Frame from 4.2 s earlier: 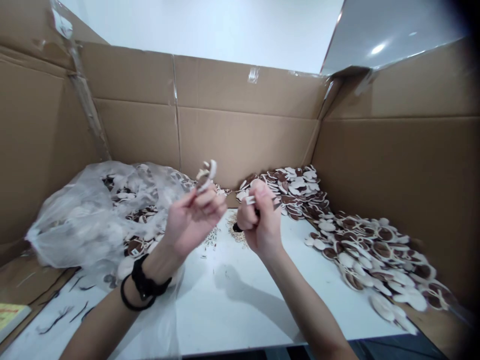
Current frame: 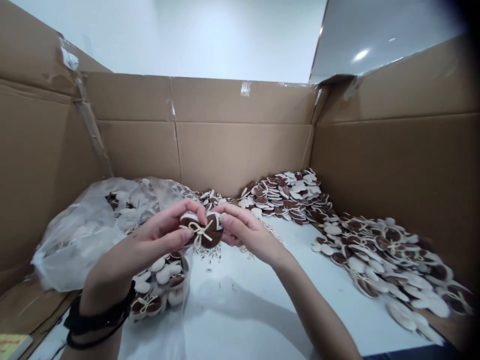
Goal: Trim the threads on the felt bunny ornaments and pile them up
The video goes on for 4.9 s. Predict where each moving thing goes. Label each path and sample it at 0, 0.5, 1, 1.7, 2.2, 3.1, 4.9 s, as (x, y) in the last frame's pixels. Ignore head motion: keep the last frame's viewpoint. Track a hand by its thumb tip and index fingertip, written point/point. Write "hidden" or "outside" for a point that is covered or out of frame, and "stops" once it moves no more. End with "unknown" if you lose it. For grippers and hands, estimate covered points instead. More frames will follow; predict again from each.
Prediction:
brown and white felt bunny ornament: (203, 228) (213, 216) (209, 206) (216, 200) (221, 209) (212, 199) hidden
black thread snips: (272, 205) (257, 214) (239, 226) (238, 235) (237, 242) hidden (264, 212)
left hand: (199, 233)/(203, 229) (207, 201)/(207, 213) (197, 189)/(212, 206) (215, 206)/(218, 216) (222, 212)/(230, 220) (211, 204)/(206, 218) (170, 218)/(167, 215)
right hand: (216, 217)/(212, 228) (235, 205)/(233, 209) (217, 221)/(229, 229) (226, 210)/(231, 218) (234, 206)/(234, 219) (223, 196)/(216, 203) (240, 205)/(245, 216)

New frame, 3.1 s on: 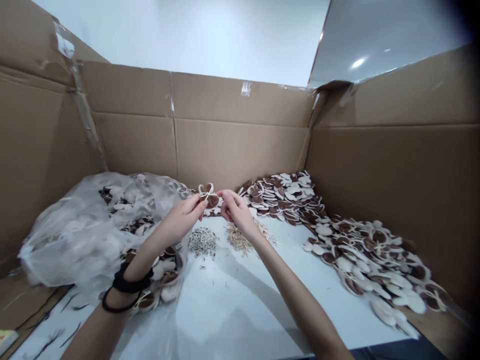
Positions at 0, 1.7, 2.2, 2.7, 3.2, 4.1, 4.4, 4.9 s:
brown and white felt bunny ornament: hidden hidden (203, 216) (222, 215) (218, 206) stops
black thread snips: hidden (260, 212) (254, 215) (248, 219) (242, 222) hidden hidden hidden
cream string bow: hidden hidden (209, 218) (224, 215) (223, 212) hidden hidden hidden
left hand: (208, 202)/(203, 216) (166, 215)/(162, 212) (201, 213)/(209, 212) (201, 209)/(210, 205) (219, 214)/(215, 217) (224, 214)/(220, 221) (220, 216)/(221, 218) (220, 214)/(220, 213)
right hand: (220, 194)/(213, 202) (237, 204)/(241, 215) (231, 205)/(229, 203) (232, 209)/(229, 203) (215, 217)/(231, 207) (223, 205)/(219, 209) (224, 206)/(226, 219) (223, 203)/(228, 220)

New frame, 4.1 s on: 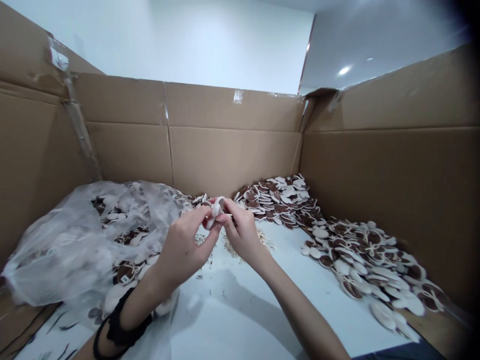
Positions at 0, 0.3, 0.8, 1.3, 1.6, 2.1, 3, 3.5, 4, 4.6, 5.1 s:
brown and white felt bunny ornament: (215, 212) (215, 210) (214, 211) (217, 208) (213, 211) (207, 231) (214, 282) (213, 290) (44, 239) (205, 209) (192, 218)
left hand: (217, 221)/(213, 228) (213, 223)/(214, 224) (214, 221)/(214, 220) (216, 221)/(220, 214) (214, 220)/(215, 218) (224, 238)/(210, 244) (213, 250)/(228, 322) (211, 255)/(221, 302) (62, 206)/(69, 252) (206, 204)/(204, 215) (202, 212)/(197, 221)
right hand: (215, 212)/(213, 216) (217, 213)/(220, 226) (216, 209)/(223, 227) (219, 203)/(219, 220) (217, 205)/(215, 225) (214, 229)/(225, 258) (233, 269)/(259, 312) (238, 274)/(258, 303) unknown

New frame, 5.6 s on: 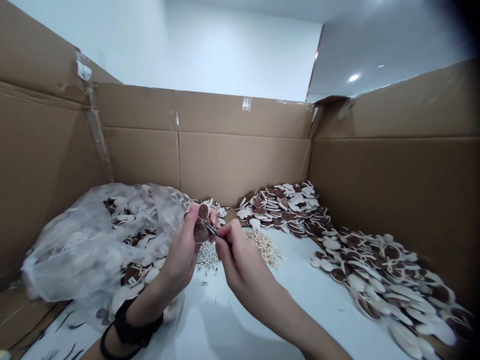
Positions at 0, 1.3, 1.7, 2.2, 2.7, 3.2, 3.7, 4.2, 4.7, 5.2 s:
brown and white felt bunny ornament: (202, 224) (204, 236) (203, 240) (212, 243) (228, 260) (213, 234) (227, 236) (224, 241) (217, 234) (218, 242)
black thread snips: (220, 237) (221, 248) (220, 250) (228, 249) (303, 199) (250, 225) (253, 232) (246, 235) (244, 245) (252, 254)
left hand: (197, 202)/(210, 222) (198, 215)/(208, 237) (194, 219)/(203, 243) (200, 228)/(212, 237) (220, 227)/(231, 257) (202, 210)/(219, 227) (216, 226)/(218, 240) (216, 227)/(215, 247) (208, 221)/(211, 238) (213, 244)/(215, 245)
right hand: (220, 241)/(219, 245) (218, 235)/(228, 246) (218, 236)/(227, 246) (224, 245)/(223, 249) (298, 200)/(299, 208) (249, 223)/(248, 226) (230, 226)/(239, 241) (222, 235)/(230, 243) (210, 248)/(218, 251) (221, 246)/(224, 240)

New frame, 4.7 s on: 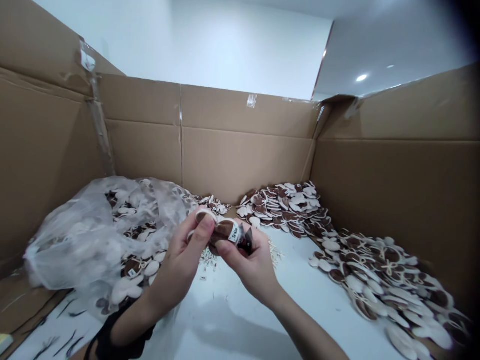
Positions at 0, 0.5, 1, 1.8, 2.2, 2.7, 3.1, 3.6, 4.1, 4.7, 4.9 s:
brown and white felt bunny ornament: (220, 230) (221, 238) (235, 240) (222, 269) (219, 242) (232, 261) (227, 258) (231, 257) (231, 259) (202, 256) (205, 255)
black thread snips: (247, 242) (254, 251) (264, 251) (264, 246) (257, 240) (269, 242) (258, 245) (261, 243) (263, 247) (246, 257) (241, 261)
left hand: (211, 217)/(214, 234) (215, 239)/(218, 240) (219, 246)/(230, 248) (245, 275)/(209, 269) (236, 250)/(227, 250) (229, 272)/(239, 264) (219, 246)/(223, 256) (224, 251)/(242, 258) (222, 256)/(244, 268) (229, 262)/(212, 252) (235, 267)/(223, 256)
right hand: (212, 243)/(219, 247) (223, 241)/(226, 236) (234, 244)/(241, 241) (237, 258)/(244, 255) (232, 230)/(235, 243) (253, 229)/(250, 255) (240, 232)/(245, 265) (252, 232)/(261, 278) (254, 234)/(263, 284) (237, 235)/(238, 281) (231, 240)/(242, 287)

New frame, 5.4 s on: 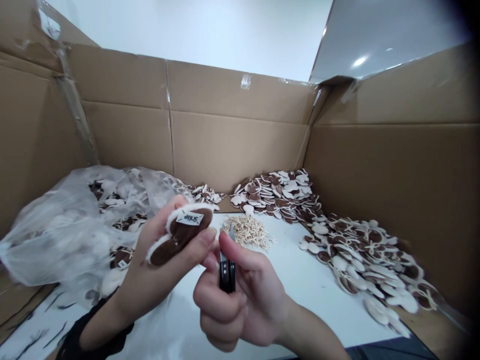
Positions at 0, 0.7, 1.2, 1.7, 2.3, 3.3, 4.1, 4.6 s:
brown and white felt bunny ornament: (180, 234) (183, 236) (182, 231) (186, 242) (192, 251) (189, 251) (190, 246) (189, 251)
black thread snips: (227, 264) (226, 269) (229, 255) (231, 262) (235, 240) stops
left hand: (216, 229)/(199, 237) (215, 231)/(198, 241) (210, 223)/(206, 230) (221, 239)/(205, 240) (228, 246)/(210, 253) (223, 244)/(208, 252) (220, 240)/(205, 248) (226, 242)/(214, 261)
right hand: (214, 227)/(239, 294) (207, 233)/(229, 284) (210, 235)/(218, 274) (232, 224)/(234, 282) (223, 229)/(232, 288) (222, 225)/(233, 293) (218, 225)/(235, 292) (219, 227)/(236, 295)

